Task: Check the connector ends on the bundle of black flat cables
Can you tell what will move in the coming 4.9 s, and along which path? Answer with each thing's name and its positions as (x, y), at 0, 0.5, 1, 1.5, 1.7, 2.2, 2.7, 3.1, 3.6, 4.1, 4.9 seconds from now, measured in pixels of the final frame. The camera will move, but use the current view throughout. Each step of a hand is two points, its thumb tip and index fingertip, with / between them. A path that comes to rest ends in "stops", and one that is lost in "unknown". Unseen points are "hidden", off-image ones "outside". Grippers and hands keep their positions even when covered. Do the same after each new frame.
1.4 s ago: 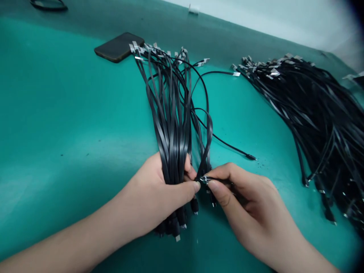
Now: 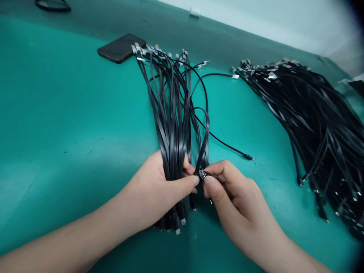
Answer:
small metal clipper tool: (204, 175) (214, 165) (231, 163) (207, 180) (206, 184) (208, 186) (213, 163) (214, 167) (210, 173) stops
left hand: (198, 179)/(189, 172) (199, 177)/(188, 169) (194, 179)/(196, 165) (199, 179)/(198, 159) (199, 180)/(197, 159) (201, 175)/(189, 169) (204, 185)/(190, 175) (203, 181)/(191, 173) (201, 180)/(189, 170) (202, 181)/(187, 172) (200, 179)/(187, 172)
right hand: (207, 175)/(204, 185) (216, 164)/(212, 172) (237, 164)/(227, 165) (212, 177)/(199, 182) (211, 182)/(200, 187) (212, 180)/(202, 190) (217, 162)/(210, 160) (219, 166)/(209, 171) (211, 173)/(203, 178) (209, 173)/(199, 173) (207, 173)/(199, 181)

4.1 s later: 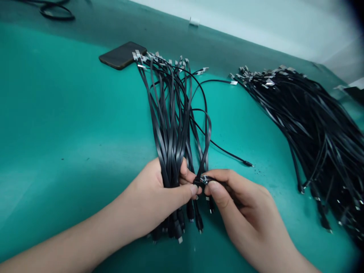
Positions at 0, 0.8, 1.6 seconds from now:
small metal clipper tool: (208, 180) (207, 182) (215, 177)
right hand: (209, 181)/(198, 180) (206, 181)/(198, 189) (218, 179)/(209, 176)

